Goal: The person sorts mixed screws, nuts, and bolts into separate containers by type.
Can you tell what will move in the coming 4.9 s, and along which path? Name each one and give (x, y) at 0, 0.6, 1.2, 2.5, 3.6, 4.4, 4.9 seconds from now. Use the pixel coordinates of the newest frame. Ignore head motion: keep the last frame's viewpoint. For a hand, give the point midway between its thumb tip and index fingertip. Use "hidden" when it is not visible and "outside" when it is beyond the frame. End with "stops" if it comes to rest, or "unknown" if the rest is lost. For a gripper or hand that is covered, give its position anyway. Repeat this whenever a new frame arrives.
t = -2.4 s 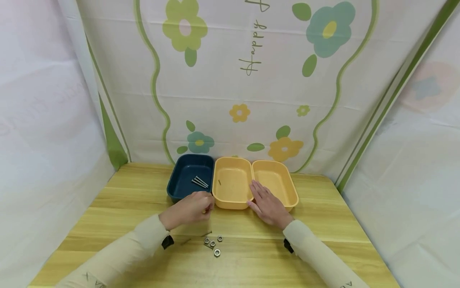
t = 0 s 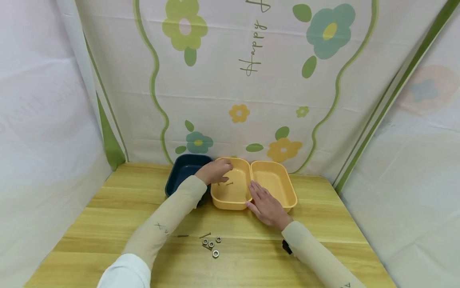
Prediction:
small dark screw: (183, 236) (183, 236) (183, 236) (185, 238) hidden (219, 194) (224, 184)
left hand: (229, 177) (216, 184) (188, 209) (182, 241) (196, 217) (213, 193) (222, 185)

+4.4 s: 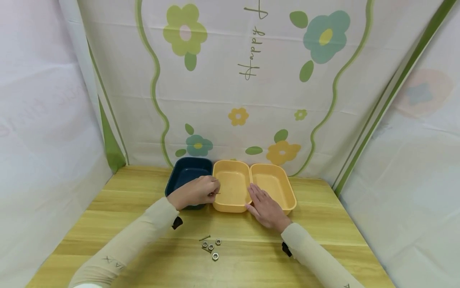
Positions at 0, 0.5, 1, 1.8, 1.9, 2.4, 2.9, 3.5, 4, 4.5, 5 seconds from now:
small dark screw: (218, 194) (223, 185) (240, 193) stops
thin dark screw: (205, 238) (205, 238) (205, 238) (205, 238) (205, 238) (205, 238) (205, 238) (205, 238) (206, 234) (208, 230) (213, 215)
left hand: (212, 195) (221, 187) (224, 182) (215, 194) (215, 199) (206, 213) (201, 230) (200, 241) (201, 238) (204, 235) (208, 220)

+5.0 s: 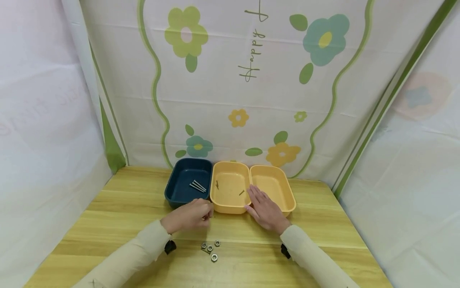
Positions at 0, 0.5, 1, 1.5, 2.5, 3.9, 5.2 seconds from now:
thin dark screw: (212, 216) (217, 201) (224, 190) (225, 184) hidden (217, 187) hidden
left hand: (208, 221) (212, 205) (220, 193) (223, 187) (225, 184) (203, 226) (201, 256)

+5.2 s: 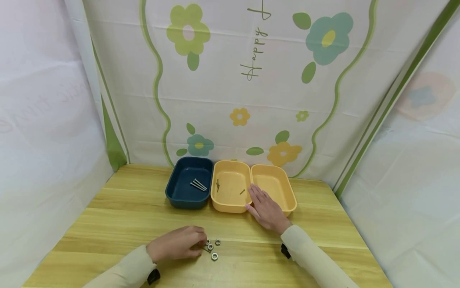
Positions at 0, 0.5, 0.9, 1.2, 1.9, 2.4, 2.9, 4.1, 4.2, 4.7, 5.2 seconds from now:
thin dark screw: (206, 250) (207, 254) (207, 250) (208, 242) (214, 210) (222, 195) (228, 183) hidden hidden hidden hidden
left hand: (202, 255) (201, 258) (200, 253) (201, 245) (209, 215) (217, 198) (223, 187) (223, 184) (222, 185) (219, 193) (212, 209)

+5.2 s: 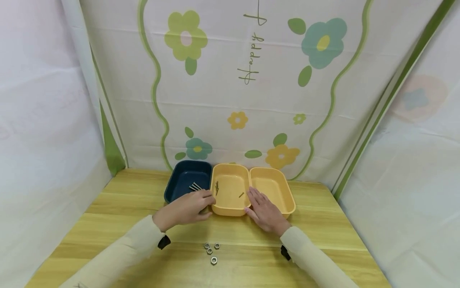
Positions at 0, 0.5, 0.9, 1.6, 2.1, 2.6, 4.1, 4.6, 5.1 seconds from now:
silver hex nut: (206, 246) (206, 246) (206, 246) (206, 246) (206, 246) (205, 245) (226, 212) (240, 200) (251, 193)
left hand: (211, 212) (207, 231) (206, 243) (207, 248) (207, 251) (206, 252) (228, 218) (242, 204) (252, 197)
right hand: (247, 202) (250, 199) (271, 194) (286, 204) (286, 205) unknown

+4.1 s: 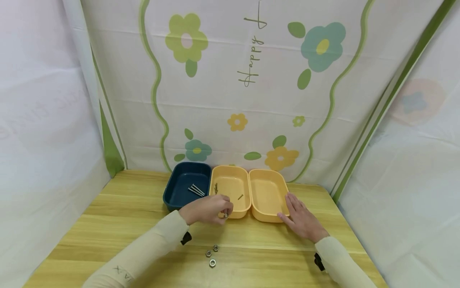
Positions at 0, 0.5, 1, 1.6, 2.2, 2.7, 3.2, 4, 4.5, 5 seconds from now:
silver hex nut: (225, 214) (239, 201) (251, 195) (256, 192) (255, 195) stops
left hand: (227, 220) (241, 206) (251, 199) (257, 197) (262, 191) (255, 192) (237, 208) (209, 248) (210, 259) (209, 260)

